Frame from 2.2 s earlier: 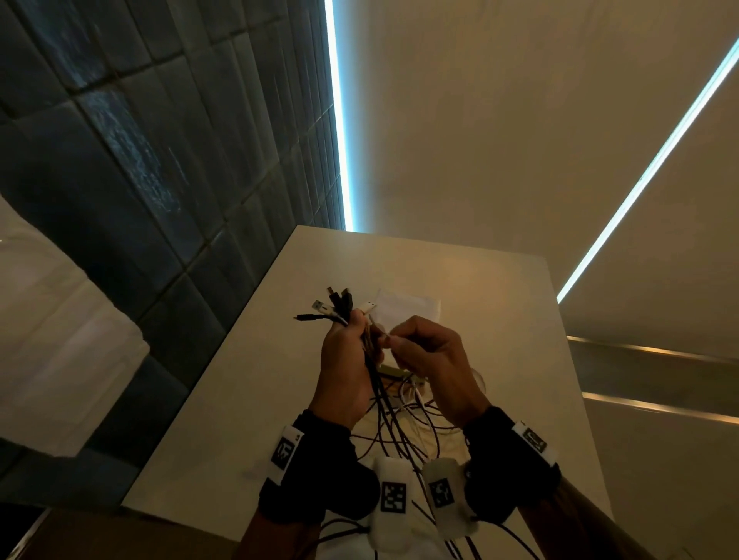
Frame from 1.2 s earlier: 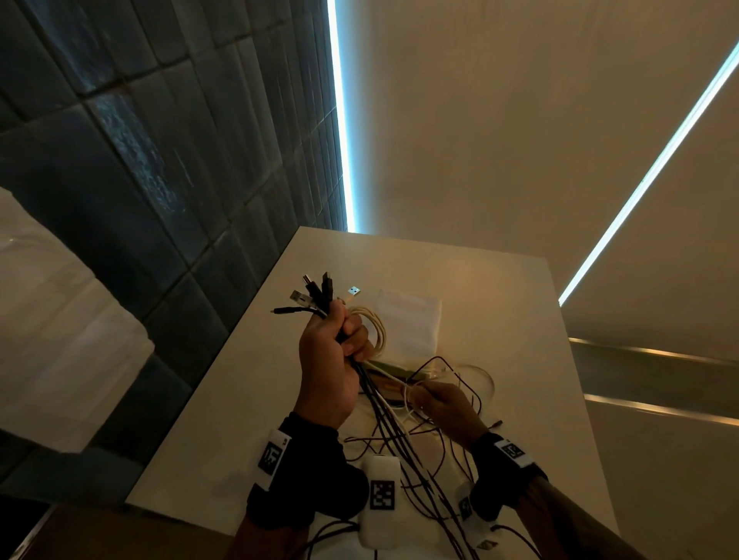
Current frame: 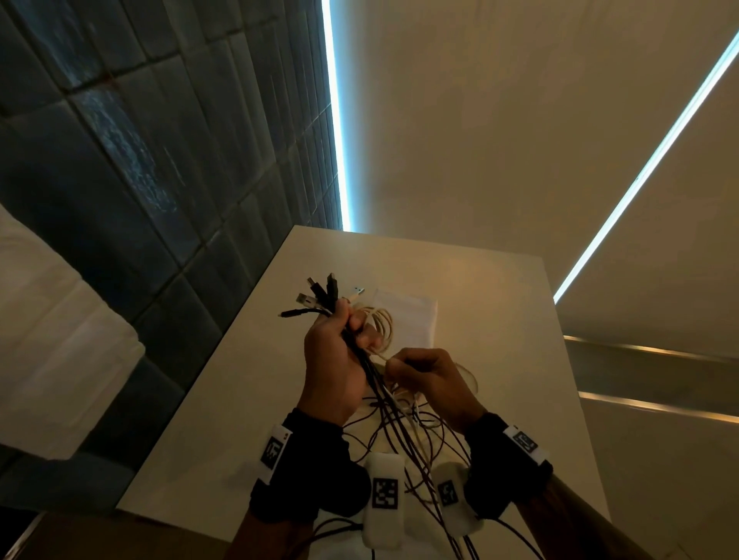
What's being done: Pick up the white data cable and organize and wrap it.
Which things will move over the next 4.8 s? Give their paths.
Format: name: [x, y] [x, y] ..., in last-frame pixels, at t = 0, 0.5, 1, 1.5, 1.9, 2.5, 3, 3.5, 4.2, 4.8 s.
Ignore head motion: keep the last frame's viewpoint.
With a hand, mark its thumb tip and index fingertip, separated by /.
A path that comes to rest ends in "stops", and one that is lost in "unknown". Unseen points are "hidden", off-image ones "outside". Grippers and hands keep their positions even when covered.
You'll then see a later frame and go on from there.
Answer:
bundle of data cables: [357, 350] [349, 358] [347, 362] [355, 362] [352, 358] [342, 367] [362, 371] [351, 365] [342, 367] [362, 373]
white data cable: [378, 330] [367, 332] [366, 347] [369, 338] [372, 334] [359, 341] [367, 342] [363, 340] [357, 344] [370, 350]
left hand: [343, 301]/[352, 316] [335, 306]/[341, 319] [330, 313]/[341, 323] [340, 312]/[370, 322] [335, 308]/[345, 318] [325, 312]/[332, 323] [348, 321]/[369, 323] [333, 316]/[340, 327] [326, 317]/[337, 327] [345, 320]/[360, 333]
right hand: [387, 364]/[384, 377] [394, 371]/[398, 396] [422, 349]/[413, 360] [385, 354]/[375, 362] [393, 368]/[393, 390] [415, 371]/[413, 384] [385, 340]/[381, 342] [393, 373]/[390, 392] [418, 382]/[416, 393] [386, 360]/[383, 364]

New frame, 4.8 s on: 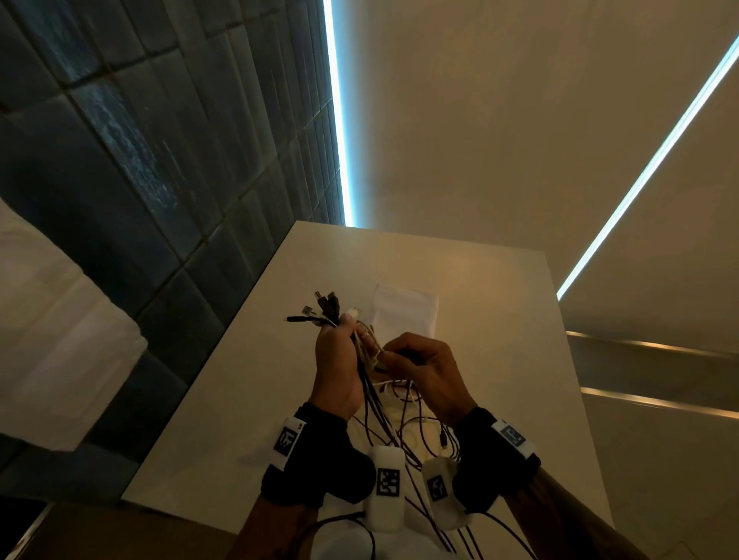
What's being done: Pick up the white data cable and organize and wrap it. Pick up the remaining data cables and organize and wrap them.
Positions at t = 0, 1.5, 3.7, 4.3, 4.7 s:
bundle of data cables: [361, 367] [355, 368] [359, 356] [354, 356] [352, 356]
white data cable: [369, 344] [370, 343] [383, 327] [388, 332] [372, 343]
left hand: [344, 315]/[359, 327] [340, 315]/[351, 322] [343, 299]/[347, 314] [344, 302]/[352, 319] [339, 302]/[343, 315]
right hand: [385, 354]/[382, 358] [402, 327]/[403, 336] [555, 409]/[545, 413] [535, 366]/[519, 386] [672, 469]/[674, 493]

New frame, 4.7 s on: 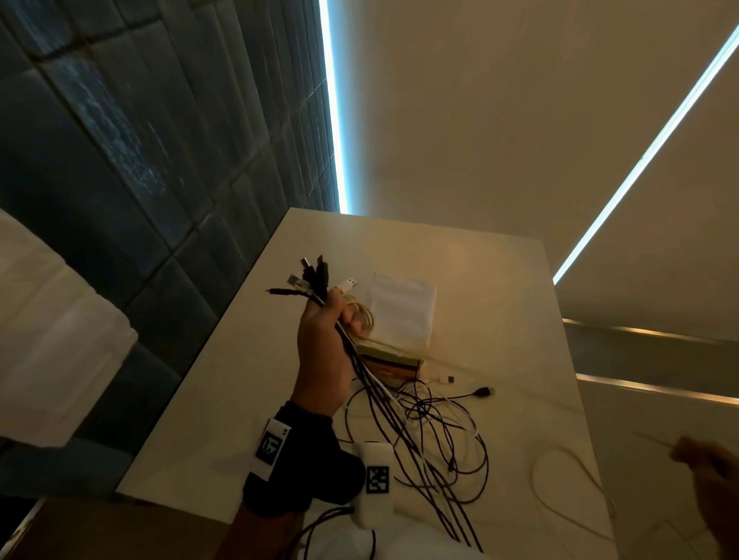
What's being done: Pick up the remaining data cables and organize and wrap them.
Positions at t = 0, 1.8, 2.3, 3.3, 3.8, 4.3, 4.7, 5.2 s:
bundle of data cables: [350, 349] [356, 347] [365, 351] [403, 342] [346, 339] [342, 343] [360, 354] [363, 360]
white data cable: [369, 334] [377, 319] [387, 344] [412, 354] [378, 361] [364, 367] [374, 383] [379, 389]
left hand: [336, 293]/[341, 307] [342, 291]/[342, 308] [354, 297]/[367, 312] [395, 279]/[405, 293] [306, 255]/[312, 272] [313, 268]/[324, 270] [352, 282]/[360, 298] [358, 289]/[364, 306]
right hand: [666, 457]/[667, 479] [573, 433]/[556, 428] [412, 368]/[412, 376] [408, 406]/[403, 418] [578, 487]/[553, 492] [523, 471]/[533, 481] [487, 408]/[481, 400] [481, 417]/[489, 413]

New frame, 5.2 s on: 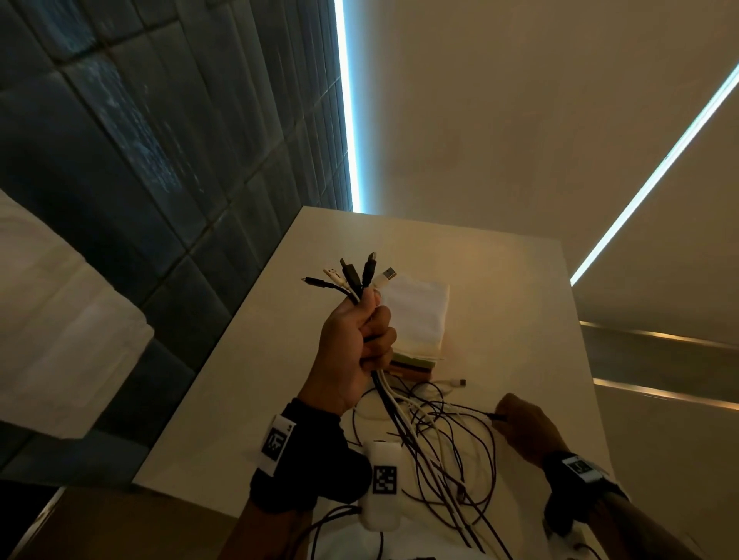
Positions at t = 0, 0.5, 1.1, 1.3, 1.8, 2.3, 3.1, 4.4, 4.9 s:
bundle of data cables: [374, 363] [392, 364] [390, 365] [382, 353] [358, 359] [358, 359] [359, 357] [364, 357] [352, 359]
black data cable: [456, 439] [437, 375] [413, 346] [399, 343] [396, 368] [398, 308] [383, 338] [383, 335] [372, 331]
left hand: [369, 291]/[375, 309] [400, 299]/[404, 300] [392, 295]/[408, 310] [369, 287]/[390, 310] [340, 286]/[351, 311] [339, 291]/[359, 304] [342, 282]/[355, 308] [352, 285]/[364, 309] [341, 284]/[351, 310]
right hand: [493, 421]/[501, 418] [454, 303]/[440, 306] [412, 330]/[408, 342] [400, 338]/[401, 359] [411, 373]/[414, 391] [427, 315]/[424, 325] [425, 378]/[426, 399] [409, 367]/[410, 388] [432, 383]/[430, 398]

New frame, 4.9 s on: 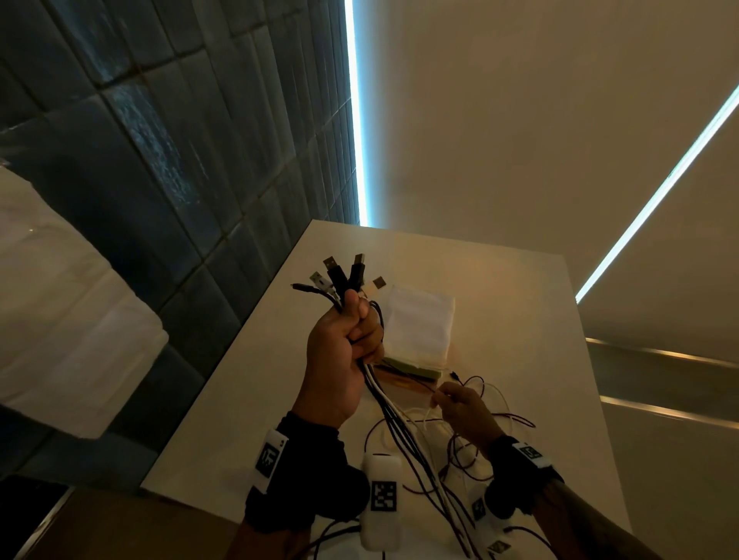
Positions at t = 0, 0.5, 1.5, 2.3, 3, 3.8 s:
black data cable: [382, 335] [400, 339] [374, 337] [387, 330] [372, 336] [390, 327]
left hand: [353, 291]/[362, 316] [362, 304]/[387, 317] [337, 296]/[350, 317] [345, 293]/[358, 315] [336, 302]/[353, 320] [346, 296]/[359, 316]
right hand: [438, 393]/[436, 408] [403, 365]/[401, 372] [421, 370]/[418, 382] [415, 375]/[416, 396] [434, 373]/[434, 386] [414, 372]/[411, 390]

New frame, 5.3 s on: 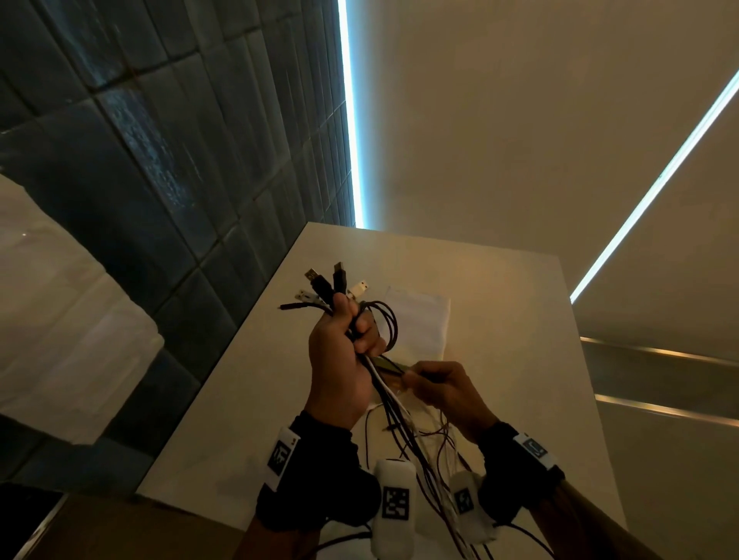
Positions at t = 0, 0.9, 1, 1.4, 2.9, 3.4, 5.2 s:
bundle of data cables: [365, 359] [369, 371] [370, 375] [368, 364] [372, 361] [359, 360] hidden
left hand: [339, 294]/[355, 313] [353, 312]/[372, 321] [353, 314]/[373, 317] [346, 303]/[363, 318] [348, 300]/[363, 319] [337, 297]/[354, 316] unknown
right hand: [406, 373]/[404, 390] [420, 341]/[416, 348] [409, 336]/[403, 341] [395, 361]/[393, 375] [407, 364]/[402, 375] [424, 377]/[425, 399] unknown

